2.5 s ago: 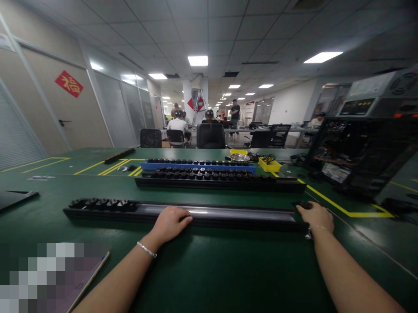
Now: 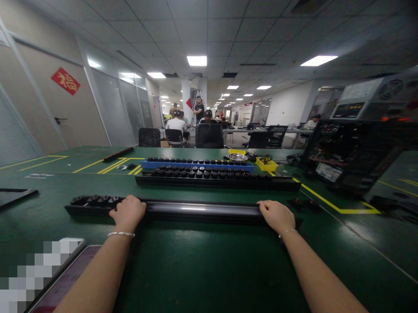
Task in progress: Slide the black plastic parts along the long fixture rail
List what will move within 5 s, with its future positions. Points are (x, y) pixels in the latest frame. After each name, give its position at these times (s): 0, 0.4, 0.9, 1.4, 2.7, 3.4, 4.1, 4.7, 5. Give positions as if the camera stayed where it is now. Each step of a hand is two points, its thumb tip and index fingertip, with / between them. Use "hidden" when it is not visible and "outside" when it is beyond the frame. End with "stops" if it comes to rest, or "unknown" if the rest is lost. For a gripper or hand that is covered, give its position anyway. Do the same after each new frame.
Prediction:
black plastic part: (140, 201) (142, 201) (143, 202) (148, 201) (157, 202) (163, 203) (166, 202) (170, 203) (173, 203)
left hand: (143, 203)/(132, 201) (147, 202)/(137, 201) (149, 203)/(141, 200) (153, 203)/(144, 201) (161, 203)/(153, 201) (167, 203)/(159, 201) (171, 204)/(163, 201) (174, 204)/(167, 201) (176, 204)/(169, 202)

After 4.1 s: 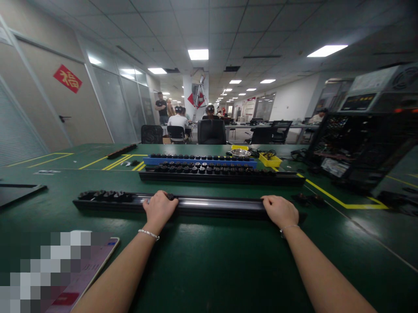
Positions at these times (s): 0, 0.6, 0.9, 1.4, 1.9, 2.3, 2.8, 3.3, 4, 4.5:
black plastic part: (170, 197) (174, 197) (177, 197) (179, 198) (182, 198) (184, 199) (187, 199) (190, 199) (197, 200) (199, 201)
left hand: (175, 199)/(167, 196) (178, 198)/(171, 196) (180, 199)/(173, 196) (183, 199)/(175, 197) (186, 199)/(179, 197) (189, 199)/(181, 198) (192, 200)/(184, 198) (194, 201)/(187, 199) (197, 205)/(192, 199) (200, 206)/(196, 200)

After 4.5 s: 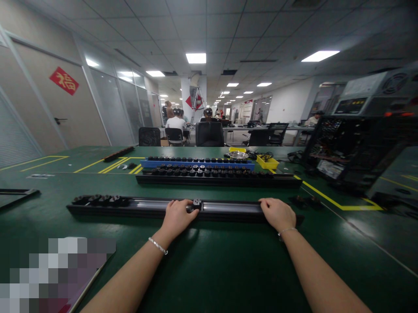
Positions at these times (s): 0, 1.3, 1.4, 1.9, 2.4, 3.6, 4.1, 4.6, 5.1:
black plastic part: (197, 204) (207, 205) (207, 205) (209, 205) (213, 205) (217, 205) (222, 205) (224, 205) (231, 205)
left hand: (197, 209)/(193, 204) (200, 217)/(204, 205) (200, 217)/(203, 206) (201, 219)/(204, 210) (201, 222)/(206, 210) (203, 221)/(211, 209) (201, 220)/(211, 209) (201, 221)/(209, 206) (199, 217)/(204, 211)
right hand: (263, 200)/(259, 203) (263, 200)/(259, 204) (262, 200)/(257, 203) (222, 207)/(221, 201) (215, 208)/(215, 200) (216, 207)/(218, 202) (222, 207)/(223, 202) (223, 205)/(226, 205) (229, 205)/(232, 207)

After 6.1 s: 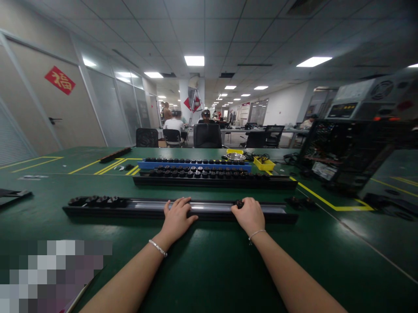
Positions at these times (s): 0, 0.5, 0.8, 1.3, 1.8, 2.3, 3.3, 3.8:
black plastic part: (239, 204) (244, 204) (247, 204) (252, 204) (255, 204) (261, 204) (272, 204) (276, 204)
right hand: (237, 205)/(240, 205) (241, 204)/(245, 205) (243, 204)/(247, 205) (247, 204)/(252, 205) (250, 204)/(255, 205) (255, 203)/(260, 205) (266, 202)/(271, 206) (269, 202)/(275, 206)

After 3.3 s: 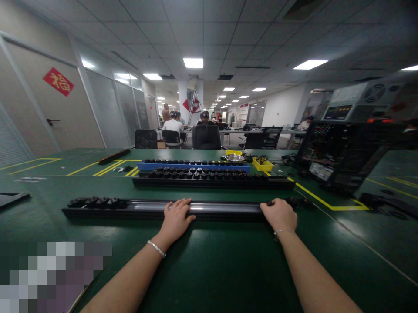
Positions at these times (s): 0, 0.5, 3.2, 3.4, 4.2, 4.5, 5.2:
black plastic part: (270, 204) (274, 204) (306, 202) (305, 201) hidden hidden hidden
black plastic part: (112, 203) (112, 203) (112, 203) (112, 203) (112, 203) (116, 202) (123, 201)
left hand: (192, 216)/(190, 215) (192, 216)/(191, 214) (193, 211)/(192, 212) (193, 211)/(191, 213) (145, 202)/(139, 197) (137, 202)/(123, 196) (129, 202)/(115, 199)
right hand: (264, 203)/(269, 207) (267, 203)/(273, 206) (302, 201)/(311, 200) (303, 197)/(313, 193) (254, 201)/(251, 201) (257, 202)/(253, 200) (258, 202)/(253, 200)

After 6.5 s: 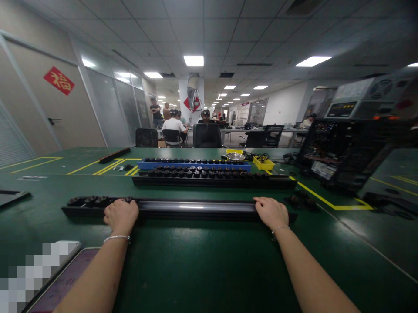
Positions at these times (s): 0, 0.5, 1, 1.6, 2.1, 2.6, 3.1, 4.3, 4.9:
black plastic part: (129, 200) (132, 200) (136, 200) (140, 201) (143, 201) (149, 200) (152, 201) (159, 200) (163, 201)
left hand: (134, 200)/(123, 203) (137, 200)/(127, 203) (141, 200)/(132, 204) (145, 200)/(137, 203) (147, 200)/(139, 202) (152, 200)/(145, 202) (156, 200)/(148, 201) (164, 200)/(155, 202) (167, 201)/(160, 202)

